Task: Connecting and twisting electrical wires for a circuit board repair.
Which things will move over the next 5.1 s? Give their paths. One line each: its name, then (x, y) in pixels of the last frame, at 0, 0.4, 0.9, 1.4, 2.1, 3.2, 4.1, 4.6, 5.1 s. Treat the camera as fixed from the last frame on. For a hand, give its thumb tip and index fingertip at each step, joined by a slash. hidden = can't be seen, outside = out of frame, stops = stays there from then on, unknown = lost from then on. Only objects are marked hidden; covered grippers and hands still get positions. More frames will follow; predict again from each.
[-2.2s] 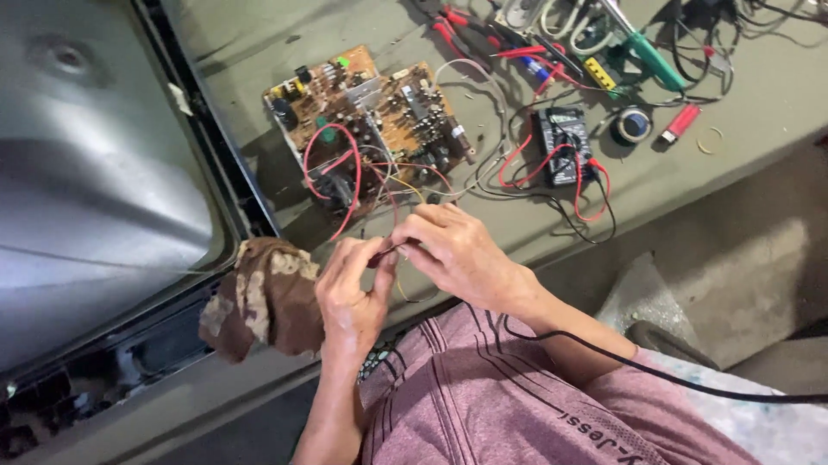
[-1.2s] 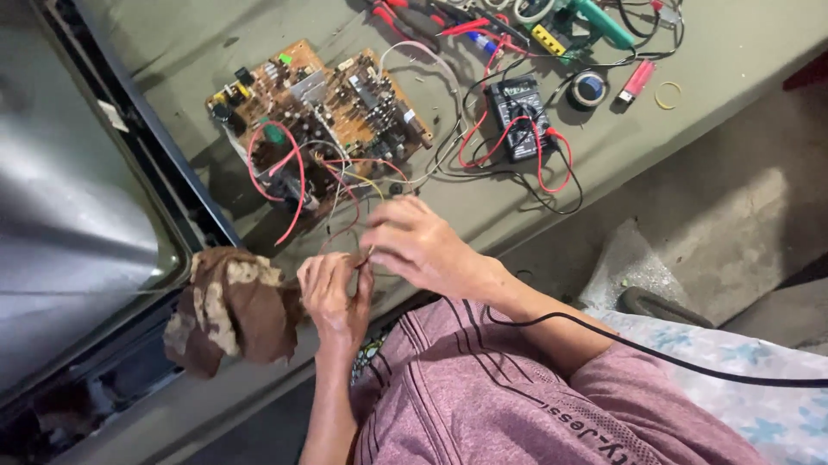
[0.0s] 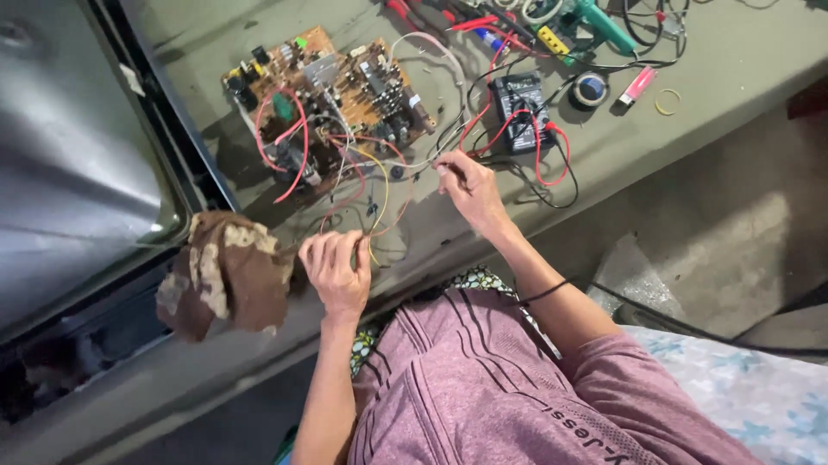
thin colored circuit board wires: (370, 217) (368, 216) (351, 216) (324, 132) outside outside outside outside outside
left hand: (366, 235)/(361, 233) (367, 236)/(364, 236) (334, 233)/(338, 233) (309, 105)/(310, 101) outside (257, 5)/outside outside outside outside
right hand: (442, 168)/(435, 168) (580, 107)/(586, 101) (582, 98)/(590, 90) (343, 79)/(325, 63) outside outside outside outside outside

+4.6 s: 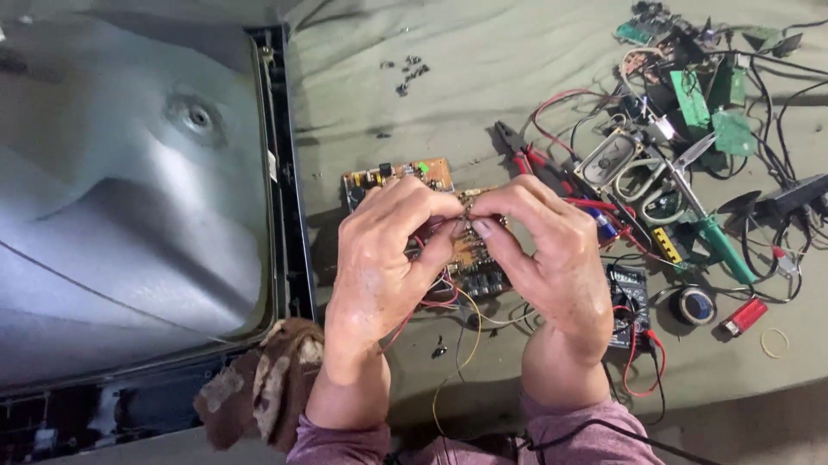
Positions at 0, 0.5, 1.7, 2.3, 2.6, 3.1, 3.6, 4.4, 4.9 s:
thin colored circuit board wires: (466, 223) (474, 217) (478, 435) (505, 450) (484, 423) (452, 436) (464, 453) (481, 437) (485, 429)
left hand: (451, 218)/(457, 216) (473, 212)/(470, 212) (477, 439)/(481, 446) (481, 452)/(498, 459) (463, 440)/(467, 440) (439, 463)/(448, 464) outside outside (477, 452)/outside
right hand: (477, 215)/(475, 215) (486, 208)/(476, 206) (495, 436)/(490, 441) outside/(516, 463) (487, 447)/(489, 446) (463, 447)/(457, 441) (477, 458)/(470, 461) (491, 443)/(485, 447) (492, 435)/(488, 441)

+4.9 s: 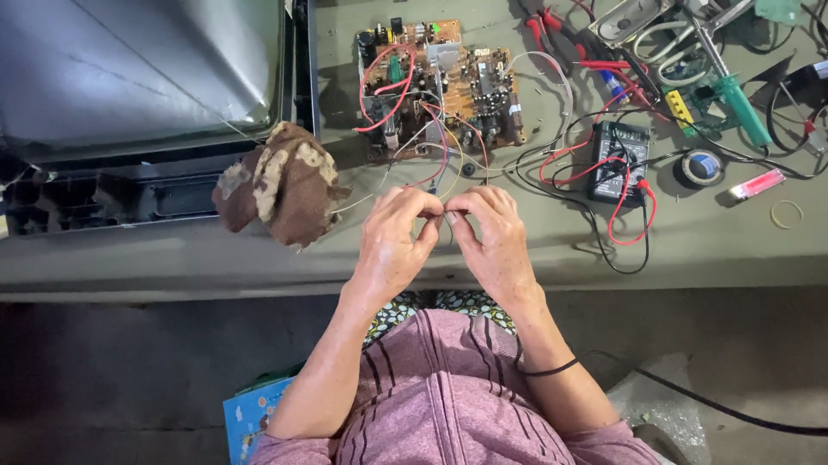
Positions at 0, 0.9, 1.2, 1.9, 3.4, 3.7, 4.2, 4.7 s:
thin colored circuit board wires: (445, 196) (460, 183) (462, 178) (438, 140) (425, 118) (421, 121) (417, 114) (413, 126)
left hand: (436, 214)/(442, 218) (453, 198)/(455, 201) (453, 193)/(456, 196) (432, 145)/(435, 145) (420, 126)/(421, 123) (411, 126)/(411, 129) (408, 120)/(406, 131) (399, 136)/(403, 142)
right hand: (454, 211)/(448, 211) (468, 203)/(466, 189) (469, 193)/(465, 189) (450, 141)/(446, 140) (439, 123)/(429, 116) (436, 134)/(425, 110) (438, 117)/(430, 93) (426, 137)/(416, 117)

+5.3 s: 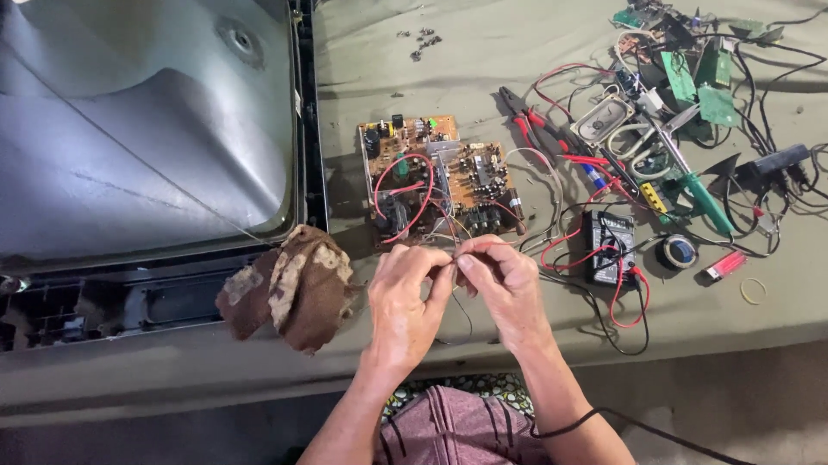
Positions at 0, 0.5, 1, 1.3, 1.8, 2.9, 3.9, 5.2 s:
left hand: (450, 261)/(452, 268) (443, 264)/(445, 264) (441, 266)/(447, 267) (447, 267)/(449, 262) (446, 261)/(450, 267) (451, 281)/(454, 278) (448, 278)/(454, 274) (445, 272)/(451, 272)

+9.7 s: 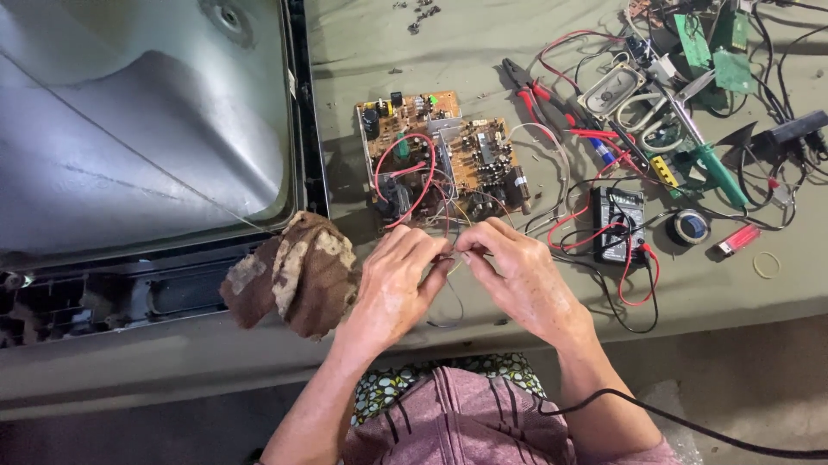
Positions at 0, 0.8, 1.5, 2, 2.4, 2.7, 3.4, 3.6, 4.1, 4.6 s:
right hand: (470, 256)/(462, 251) (457, 251)/(447, 241) (456, 247)/(449, 246) (458, 243)/(455, 247) (466, 241)/(461, 241) (467, 242)/(457, 245) (470, 249)/(464, 249) (470, 252)/(467, 252) (468, 249)/(462, 250) (466, 254)/(460, 245)

